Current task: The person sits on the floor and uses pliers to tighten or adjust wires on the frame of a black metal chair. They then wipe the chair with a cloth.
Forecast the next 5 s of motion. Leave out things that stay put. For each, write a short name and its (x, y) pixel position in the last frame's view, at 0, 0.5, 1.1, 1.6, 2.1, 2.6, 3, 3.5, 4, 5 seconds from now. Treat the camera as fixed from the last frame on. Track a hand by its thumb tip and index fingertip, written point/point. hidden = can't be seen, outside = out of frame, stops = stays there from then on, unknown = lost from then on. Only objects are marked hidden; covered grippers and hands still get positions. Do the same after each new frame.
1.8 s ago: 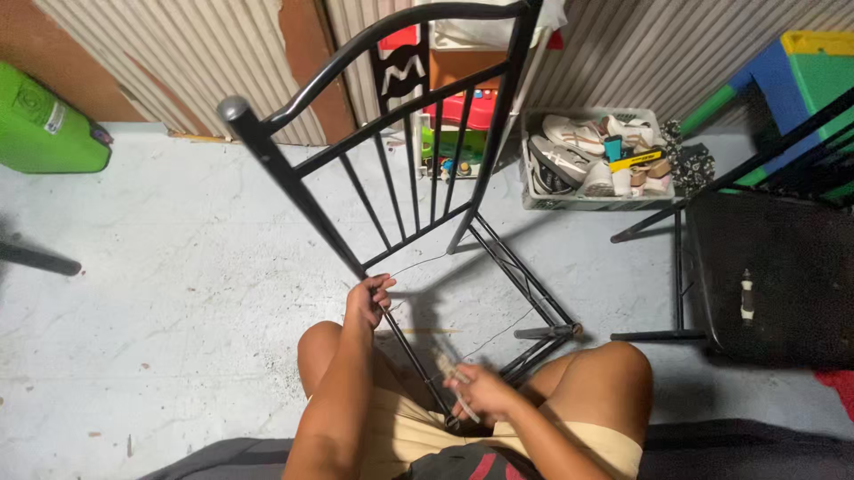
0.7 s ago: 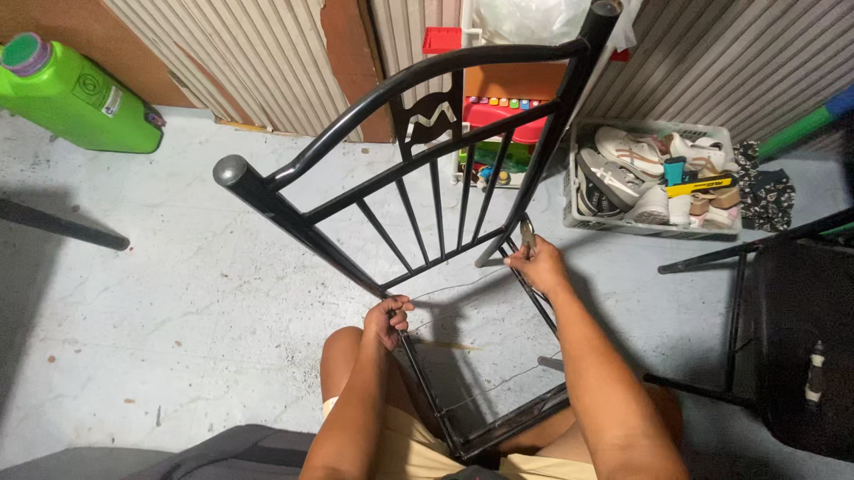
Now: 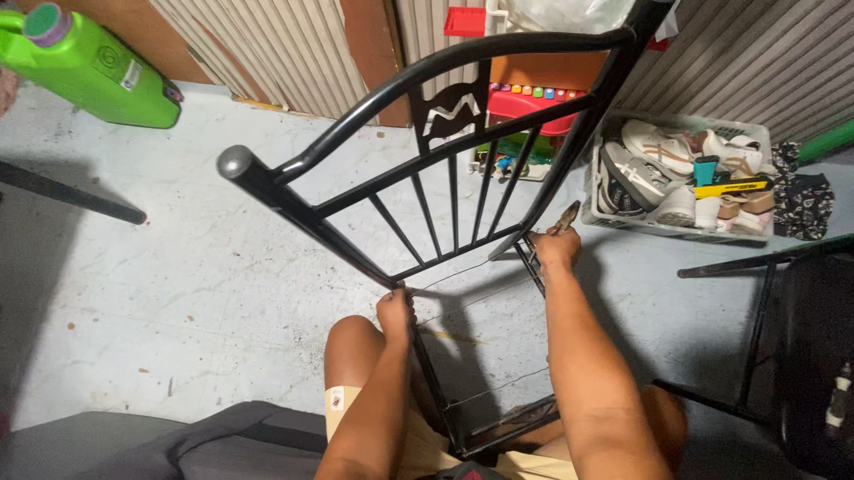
black metal chair frame without seat: (456, 252) (457, 254) (469, 246) (504, 223) (541, 216) (543, 253) (546, 257) (548, 259) stops
metal pliers: (563, 223) (560, 232) (580, 237) (615, 234) (617, 293) (593, 344) (601, 338) (598, 337) (571, 384) (559, 354)
left hand: (402, 281)/(410, 295) (406, 298)/(378, 300) (438, 315)/(413, 289) (452, 303)/(441, 297) (443, 237)/(443, 228) (455, 259)/(455, 235) (558, 363)/(566, 322) (554, 358)/(568, 325) (555, 356)/(568, 325) (561, 362)/(571, 324)
right hand: (530, 234)/(549, 235) (531, 236)/(543, 235) (546, 235)/(554, 236) (583, 229)/(590, 228) (596, 267)/(593, 269) (571, 333)/(577, 330) (573, 334)/(581, 334) (569, 333)/(574, 332) (565, 390)/(561, 395) (556, 351)/(543, 362)

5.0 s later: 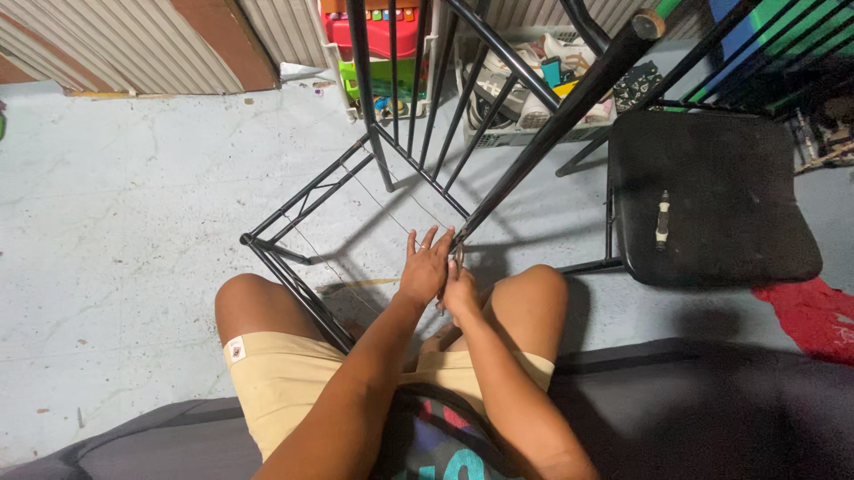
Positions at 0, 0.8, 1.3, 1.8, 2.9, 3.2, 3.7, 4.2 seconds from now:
left hand: (450, 263)/(450, 226) (447, 257)/(454, 227) (446, 255)/(454, 228) (446, 253)/(453, 226) (429, 262)/(434, 230) (429, 268)/(439, 233) (440, 273)/(455, 230) (436, 261)/(455, 228)
right hand: (452, 261)/(446, 276) (453, 265)/(442, 273) (449, 268)/(443, 263) (454, 264)/(451, 270) (462, 257)/(450, 269) (447, 269)/(447, 273) (451, 283)/(449, 284) (450, 275)/(448, 271)

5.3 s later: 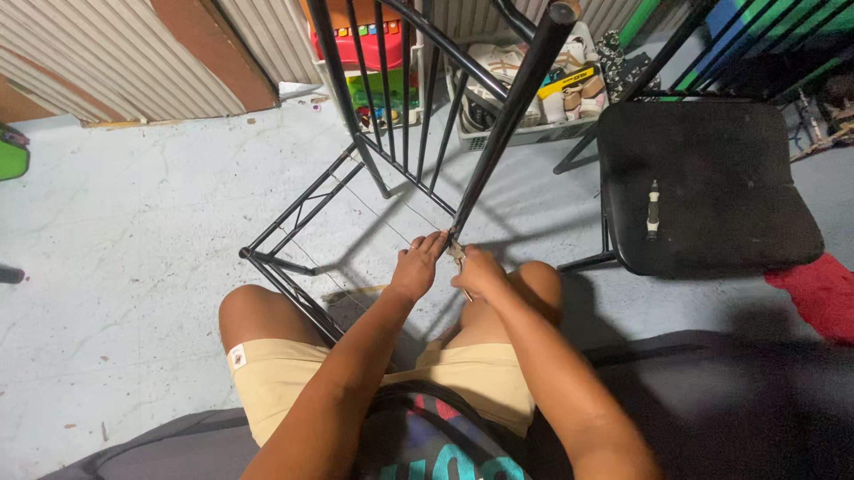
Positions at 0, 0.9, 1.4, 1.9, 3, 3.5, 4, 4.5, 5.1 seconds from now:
black metal chair frame without seat: (410, 176) (412, 173) (407, 177) (402, 175) (404, 178) (402, 176) (403, 172) (404, 176) (375, 127)
metal pliers: (460, 260) (457, 262) (445, 267) (443, 262) (440, 261) (459, 260) (446, 270) (397, 307) (483, 195)
left hand: (430, 260)/(444, 232) (426, 284)/(410, 244) (418, 292)/(411, 278) (421, 295)/(414, 269) (433, 236)/(410, 227) (432, 233)/(407, 230) (423, 228)/(412, 219) (330, 39)/outside (235, 52)/(199, 24)
right hand: (454, 283)/(464, 262) (451, 284)/(461, 271) (432, 282)/(437, 276) (431, 284)/(436, 273) (432, 279)/(433, 273) (453, 270)/(451, 261) (428, 269)/(433, 279) (385, 321)/(387, 321) (478, 201)/(489, 206)

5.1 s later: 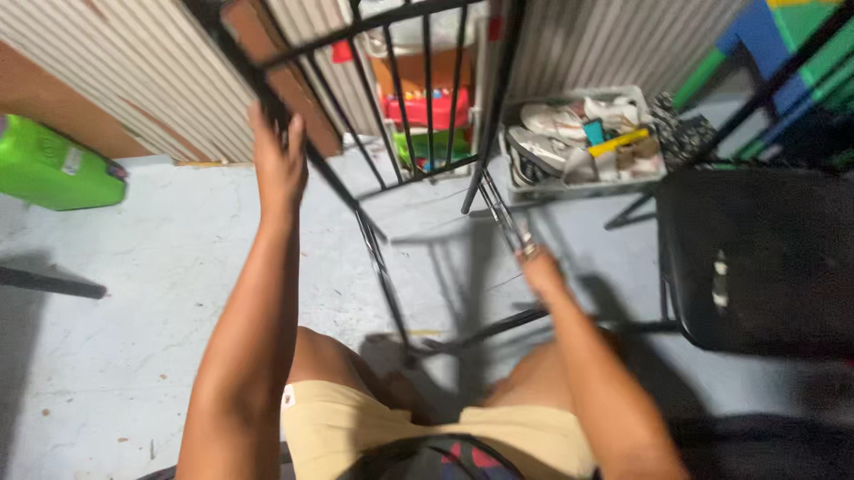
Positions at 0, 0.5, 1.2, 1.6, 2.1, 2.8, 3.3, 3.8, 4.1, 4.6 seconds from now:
black metal chair frame without seat: (419, 179) (366, 253) (359, 257) stops
metal pliers: (522, 244) (476, 199) (467, 277) (429, 263) (417, 240) (410, 228) (405, 219) (413, 229) (414, 226) (415, 220)
left hand: (298, 119)/(271, 96) (311, 314)/(291, 317) (406, 291)/(391, 272) (389, 293)/(383, 275) (371, 292)/(377, 282) stops
right hand: (517, 251)/(528, 255) (473, 212)/(484, 206) (459, 282)/(459, 282) (434, 275)/(433, 272) (422, 253)/(424, 256) (412, 234)/(422, 230) (415, 220)/(417, 221) (421, 239)/(426, 237) (416, 230)/(428, 240) (428, 228)/(430, 227)

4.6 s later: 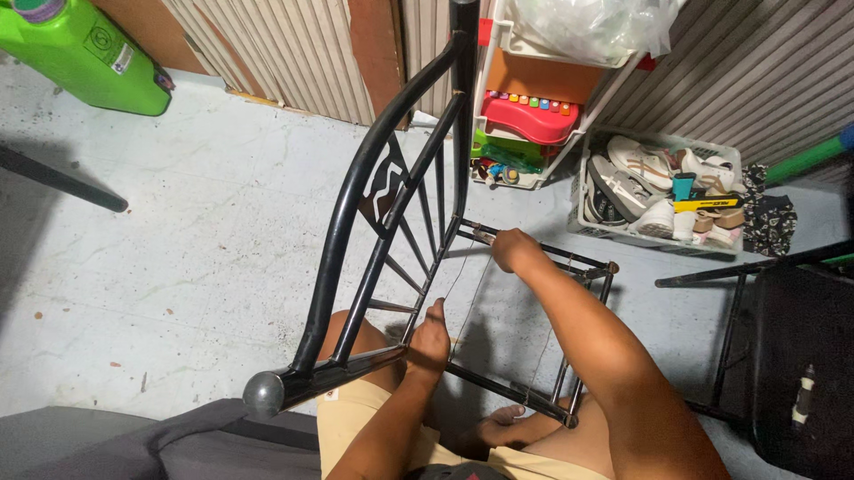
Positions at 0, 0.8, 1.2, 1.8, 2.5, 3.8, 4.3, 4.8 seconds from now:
metal pliers: (490, 239) (493, 237) (496, 239) (494, 244) (490, 253) (488, 249) (491, 257) (489, 257)
right hand: (504, 253)/(504, 250) (510, 240)/(507, 226) (515, 244)/(512, 238) (514, 263)/(511, 249) (508, 276)/(504, 263) (498, 274)/(503, 261) (488, 276)/(492, 274) (485, 275)/(488, 273)

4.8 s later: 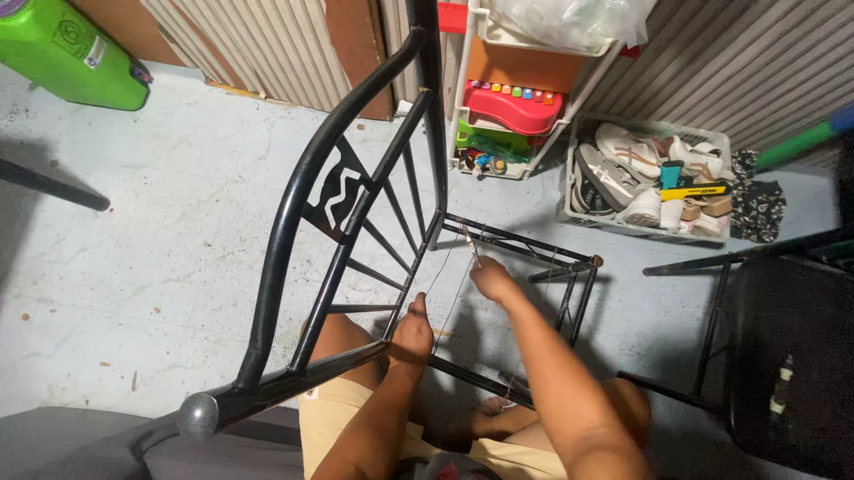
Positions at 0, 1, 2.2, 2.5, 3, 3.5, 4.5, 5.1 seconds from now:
metal pliers: (474, 251) (433, 253) (456, 253) stops
right hand: (470, 268)/(473, 267) (422, 245)/(425, 247) (461, 255)/(440, 245) (466, 257)/(442, 245) (470, 257)/(449, 240) (469, 256)/(452, 250) (449, 247)/(435, 262) (446, 243)/(441, 267)

